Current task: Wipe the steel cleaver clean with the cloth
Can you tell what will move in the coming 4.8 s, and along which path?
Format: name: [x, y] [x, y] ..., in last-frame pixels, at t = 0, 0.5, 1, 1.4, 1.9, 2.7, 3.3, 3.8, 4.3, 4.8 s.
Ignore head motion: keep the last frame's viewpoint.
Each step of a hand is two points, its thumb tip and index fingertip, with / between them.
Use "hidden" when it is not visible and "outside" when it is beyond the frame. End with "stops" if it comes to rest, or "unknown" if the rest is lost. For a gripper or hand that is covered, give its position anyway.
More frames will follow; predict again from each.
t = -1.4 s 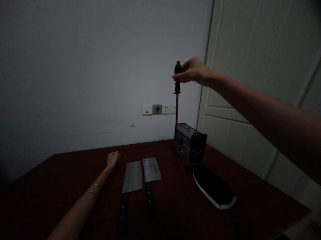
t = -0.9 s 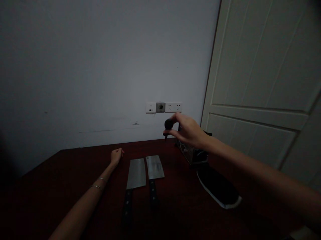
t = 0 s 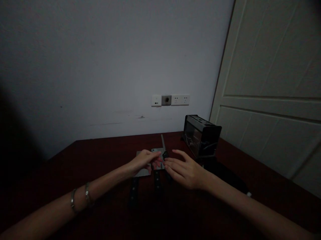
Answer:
black-handled sharpening steel: [165, 151] [155, 152] [147, 151] [153, 157] [162, 160] [175, 170] stops
left hand: [162, 152]/[162, 162] [158, 158]/[160, 166] [152, 160]/[154, 164] [157, 169]/[159, 175] [157, 169]/[161, 172] [127, 168]/[130, 170] [125, 174]/[128, 177] [126, 179]/[128, 181] [127, 177]/[129, 180] [129, 173]/[132, 176]
right hand: [172, 173]/[164, 173] [161, 185]/[155, 181] [161, 194]/[151, 179] [153, 188]/[154, 189] [163, 182]/[170, 187] [180, 184]/[183, 187] [179, 187]/[184, 191] [179, 187]/[184, 192] [178, 187]/[183, 189] [175, 187]/[181, 188]

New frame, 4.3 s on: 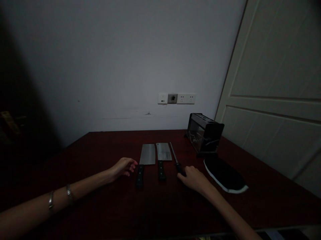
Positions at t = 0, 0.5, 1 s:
black-handled sharpening steel: [177, 161] [175, 160] [176, 154]
left hand: [135, 162]/[137, 164] [137, 159]/[139, 162] [146, 137]/[148, 140]
right hand: [179, 173]/[184, 176] [177, 173]/[182, 176] [195, 148]/[202, 160]

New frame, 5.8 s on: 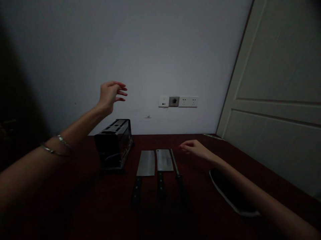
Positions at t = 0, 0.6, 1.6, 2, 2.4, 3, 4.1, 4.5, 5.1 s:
black and white cloth: [232, 194] [239, 192] [204, 168] [155, 173] [95, 194] [85, 199] stops
left hand: [122, 90]/[126, 87] [203, 154]/[209, 154] [183, 180]/[184, 173] [142, 175]/[148, 170] [91, 183]/[91, 177] [133, 169]/[139, 172] unknown
right hand: [182, 146]/[180, 149] [225, 174]/[215, 168] [199, 144]/[197, 146] [168, 160]/[168, 160] [150, 162]/[149, 162] [177, 149]/[176, 152] [192, 157]/[190, 153] stops

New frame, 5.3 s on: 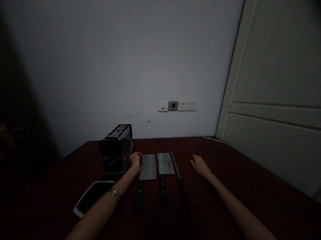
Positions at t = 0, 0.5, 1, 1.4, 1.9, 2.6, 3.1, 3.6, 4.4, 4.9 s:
long steel cleaver with black handle: [148, 169] [148, 169] [148, 169] [148, 169] [146, 167] [146, 167] [151, 153] [171, 127] [170, 134] [170, 135]
left hand: [139, 150]/[138, 149] [141, 154]/[144, 154] [116, 182]/[118, 186] [97, 188]/[99, 192] [100, 195]/[101, 202] [107, 239]/outside outside [113, 235]/outside [105, 213]/[117, 198] [108, 215]/[118, 194]
right hand: [192, 160]/[190, 157] [194, 151]/[192, 151] [143, 174]/[148, 177] [134, 178]/[142, 181] [137, 179]/[141, 179] [141, 177]/[141, 179] [147, 161]/[151, 166] [173, 135]/[173, 144] [176, 139]/[176, 147] [175, 140]/[176, 149]

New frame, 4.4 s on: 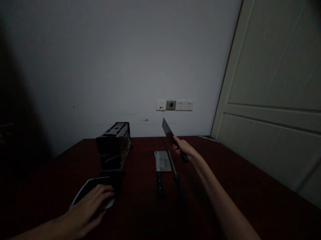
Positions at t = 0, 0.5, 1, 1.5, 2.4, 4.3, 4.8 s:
black and white cloth: [94, 191] [94, 191] [121, 181] [146, 135] [166, 132] [168, 138] [164, 129]
long steel cleaver with black handle: [169, 132] [168, 133] [166, 137] [166, 142] [168, 144] [165, 140] [166, 141]
left hand: [103, 209]/[114, 194] [106, 211]/[116, 191] [121, 179]/[124, 175] [145, 126]/[147, 128] [171, 132]/[173, 134] [172, 149]/[173, 138] [169, 137]/[168, 128]
right hand: [173, 137]/[174, 144] [173, 138]/[173, 146] [172, 141]/[173, 149] [173, 145]/[174, 153] [176, 148]/[176, 156] [175, 150]/[173, 160] [174, 149]/[175, 158]

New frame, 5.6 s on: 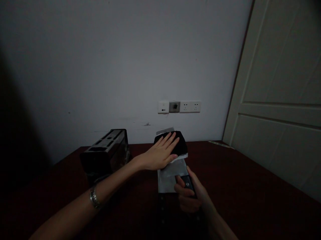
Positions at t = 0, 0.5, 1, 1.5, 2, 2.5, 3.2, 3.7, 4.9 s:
black and white cloth: [172, 147] [177, 159] [179, 163] [178, 165] [145, 135] [142, 148] [137, 167] [161, 162] [165, 164]
long steel cleaver with black handle: [171, 159] [170, 140] [170, 140] [170, 143] [172, 151] [175, 150] stops
left hand: [177, 156]/[179, 139] [180, 173]/[189, 155] [183, 179]/[194, 161] [172, 173]/[190, 171] [142, 125]/[145, 124] unknown
right hand: [184, 168]/[186, 185] [189, 171]/[188, 184] [188, 171]/[192, 187] [191, 168]/[193, 194] [185, 166]/[187, 183] stops

